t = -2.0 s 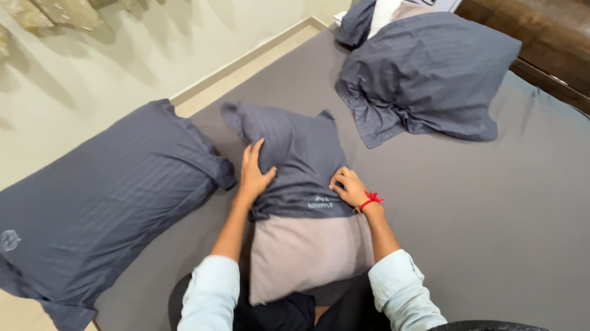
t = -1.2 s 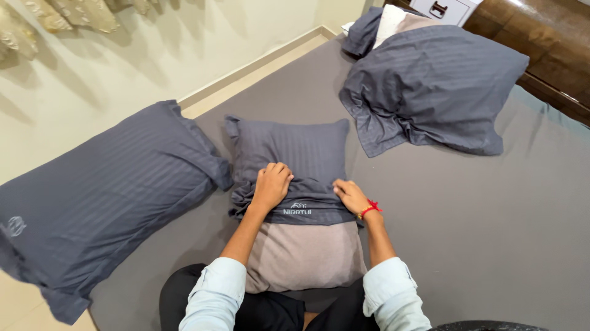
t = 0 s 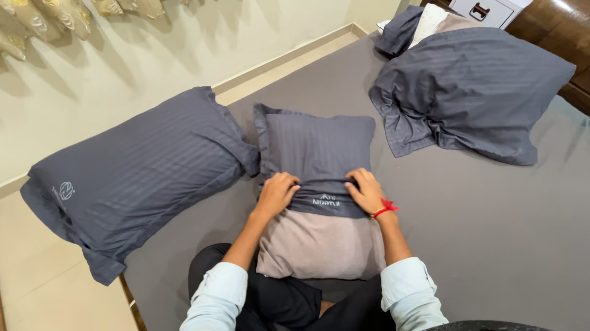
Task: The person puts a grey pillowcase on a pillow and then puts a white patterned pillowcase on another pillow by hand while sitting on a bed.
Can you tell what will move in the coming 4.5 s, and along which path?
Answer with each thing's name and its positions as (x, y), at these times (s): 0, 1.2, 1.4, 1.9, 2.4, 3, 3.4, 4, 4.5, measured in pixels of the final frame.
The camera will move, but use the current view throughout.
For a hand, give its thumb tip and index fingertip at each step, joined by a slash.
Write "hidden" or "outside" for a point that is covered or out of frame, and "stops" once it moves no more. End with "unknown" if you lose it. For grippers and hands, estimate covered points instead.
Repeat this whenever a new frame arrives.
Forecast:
grey striped pillowcase with logo: (318, 161) (323, 160) (327, 159) (324, 166) (321, 166) (326, 167) stops
pinkish-beige pillow: (321, 243) (328, 243) (332, 243) (340, 243) (319, 248) (334, 246) (331, 247) (337, 247) (321, 244)
left hand: (298, 187)/(294, 182) (293, 181)/(281, 178) (296, 175)/(284, 178) (291, 161)/(282, 163) (318, 179)/(316, 160) (338, 203)/(339, 191) (331, 200)/(331, 199) (348, 191)/(346, 190) (304, 183)/(277, 162)
right hand: (348, 185)/(348, 179) (300, 219)/(303, 213) (284, 209)/(286, 202) (276, 230)/(279, 226) (339, 221)/(343, 222) (362, 200)/(365, 195) (365, 201)/(365, 202) (373, 213)/(371, 207) (377, 210)/(378, 210)

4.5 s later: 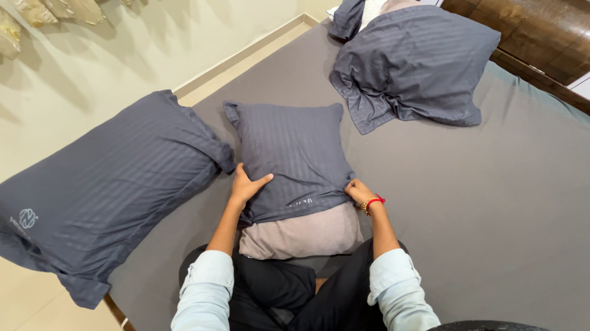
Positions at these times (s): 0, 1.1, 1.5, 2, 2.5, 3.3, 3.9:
grey striped pillowcase with logo: (293, 161) (284, 125) (279, 131) (280, 131) (282, 128) stops
pinkish-beige pillow: (300, 233) (301, 196) (295, 204) (298, 203) (298, 203) (271, 189) (271, 186)
left hand: (272, 177)/(242, 161) (330, 159)/(330, 144) (318, 159)/(318, 146) (320, 163)/(318, 145) (329, 185)/(326, 152) (317, 177)/(319, 164) (311, 172)/(319, 157)
right hand: (347, 190)/(348, 190) (335, 162)/(339, 152) (336, 181)/(338, 177) (339, 179)/(338, 173) (339, 182)/(337, 170) (335, 164)/(336, 156) (337, 178)/(338, 170)

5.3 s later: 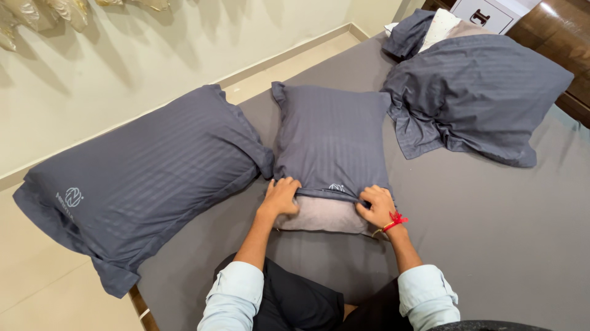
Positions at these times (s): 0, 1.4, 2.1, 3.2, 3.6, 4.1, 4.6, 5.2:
grey striped pillowcase with logo: (332, 143) (329, 141) (332, 143) (327, 142) (333, 146) (332, 150) (334, 155) (337, 144)
pinkish-beige pillow: (324, 214) (325, 210) (326, 212) (330, 215) (332, 214) (328, 222) (353, 225) (360, 196)
left hand: (298, 205)/(299, 186) (277, 185)/(277, 175) (280, 198)/(276, 190) (298, 224)/(301, 186) (304, 205)/(301, 187) (292, 196)/(291, 191) (351, 220)/(372, 203) (353, 181)/(360, 174)
right hand: (358, 203)/(363, 200) (293, 177)/(298, 155) (292, 177)/(303, 150) (326, 206)/(327, 196) (334, 205)/(336, 202) (337, 222)/(344, 219) (373, 207)/(377, 205) (380, 203)/(376, 201)

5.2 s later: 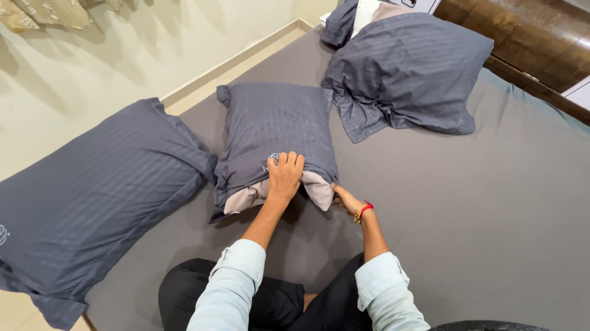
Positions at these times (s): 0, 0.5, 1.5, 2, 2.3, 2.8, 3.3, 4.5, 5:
grey striped pillowcase with logo: (278, 136) (282, 144) (285, 157) (283, 155) (284, 157) (281, 157) (280, 159) stops
pinkish-beige pillow: (309, 184) (304, 176) (291, 220) (285, 215) (286, 220) (284, 216) (286, 217) (281, 224) (285, 223)
left hand: (296, 170)/(299, 162) (291, 159)/(295, 151) (248, 215)/(249, 214) (238, 214)/(236, 200) (237, 218)/(238, 213) (255, 207)/(259, 196) (256, 209)/(266, 199) (269, 221)/(271, 209) (265, 219)/(267, 195)
right hand: (332, 187)/(332, 186) (357, 223)/(355, 229) (329, 216)/(331, 210) (309, 207)/(309, 202) (316, 214)/(319, 211) (315, 214)/(318, 211) (317, 207)/(310, 203) (284, 201)/(287, 199) (286, 208)/(287, 208)

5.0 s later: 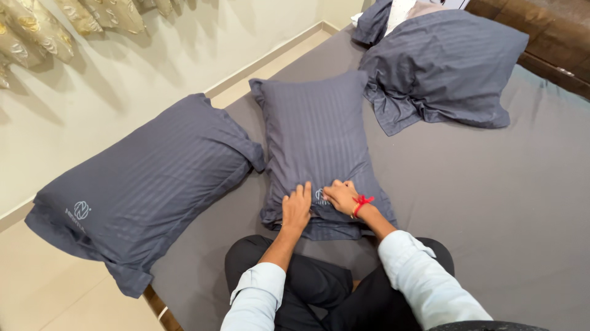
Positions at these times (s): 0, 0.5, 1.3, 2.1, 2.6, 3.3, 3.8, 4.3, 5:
pinkish-beige pillow: (325, 212) (330, 210) hidden hidden (338, 206) (352, 211) hidden hidden hidden
left hand: (305, 208)/(307, 185) (317, 209)/(310, 173) (302, 184)/(312, 163) (331, 201)/(333, 167) (322, 200)/(334, 169) (336, 201)/(353, 181) (326, 211)/(340, 188) (321, 219)/(323, 215) (302, 203)/(301, 196)
right hand: (326, 197)/(327, 198) (332, 180)/(331, 180) (321, 192)/(322, 192) (342, 189)/(342, 188) (353, 198)/(358, 196) (353, 201)/(360, 199) (340, 240)/(349, 224) (345, 215)/(346, 214) (354, 198)/(355, 193)

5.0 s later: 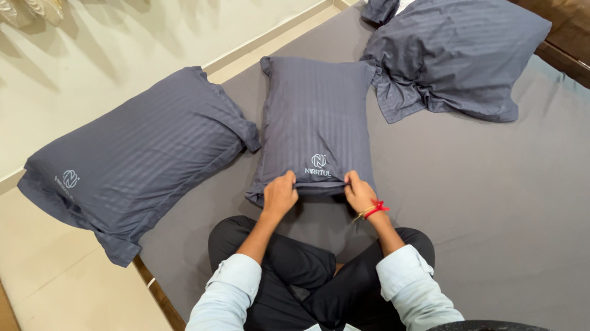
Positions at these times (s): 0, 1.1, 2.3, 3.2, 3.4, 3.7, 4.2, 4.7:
left hand: (291, 187)/(291, 180) (241, 173)/(245, 171) (246, 150)/(244, 149) (252, 172)/(254, 169) (245, 163)/(251, 160) (243, 160)/(249, 159) (245, 157)/(246, 160) (242, 147)/(238, 157)
right hand: (345, 186)/(347, 181) (384, 167)/(379, 169) (383, 160)/(381, 172) (396, 171)/(394, 174) (403, 168)/(400, 172) (400, 170)/(392, 169) (406, 153)/(401, 160) (405, 149)/(400, 155)

